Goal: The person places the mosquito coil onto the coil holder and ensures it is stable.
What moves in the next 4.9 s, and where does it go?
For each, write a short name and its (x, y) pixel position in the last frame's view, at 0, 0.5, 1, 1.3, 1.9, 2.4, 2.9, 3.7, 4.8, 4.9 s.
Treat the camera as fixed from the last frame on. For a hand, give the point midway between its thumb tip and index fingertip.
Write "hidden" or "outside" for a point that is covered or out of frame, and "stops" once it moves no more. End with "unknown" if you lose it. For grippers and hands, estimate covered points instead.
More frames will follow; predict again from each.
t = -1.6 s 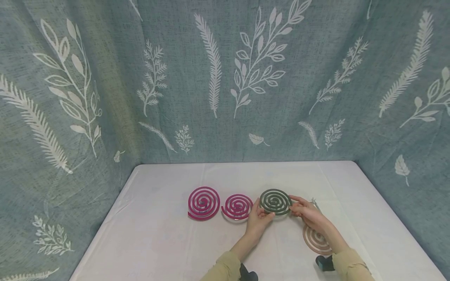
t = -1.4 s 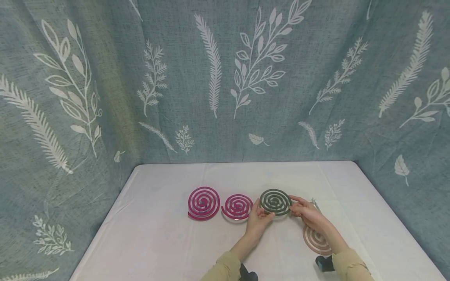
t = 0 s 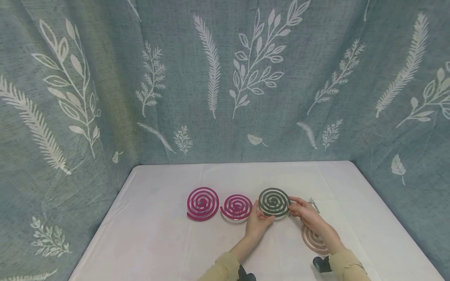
left hand: (255, 206) (254, 208) (254, 209) (255, 209) (255, 211) (257, 218) (264, 222) (292, 233) stops
right hand: (278, 200) (278, 200) (279, 200) (279, 200) (280, 200) (282, 199) (292, 206) (319, 221) stops

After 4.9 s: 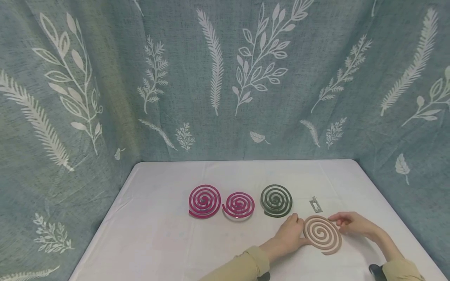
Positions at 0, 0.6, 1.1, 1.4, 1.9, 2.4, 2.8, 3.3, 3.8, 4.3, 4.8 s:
tan mosquito coil: (322, 233) (320, 229) (319, 227) (320, 226) (323, 220) (322, 208) (319, 200) (317, 194) (317, 190) stops
left hand: (296, 231) (294, 226) (295, 220) (296, 216) (297, 211) (294, 199) (291, 194) (292, 190) stops
right hand: (322, 222) (322, 221) (322, 221) (321, 219) (322, 215) (324, 207) (323, 200) (322, 196) (321, 193) stops

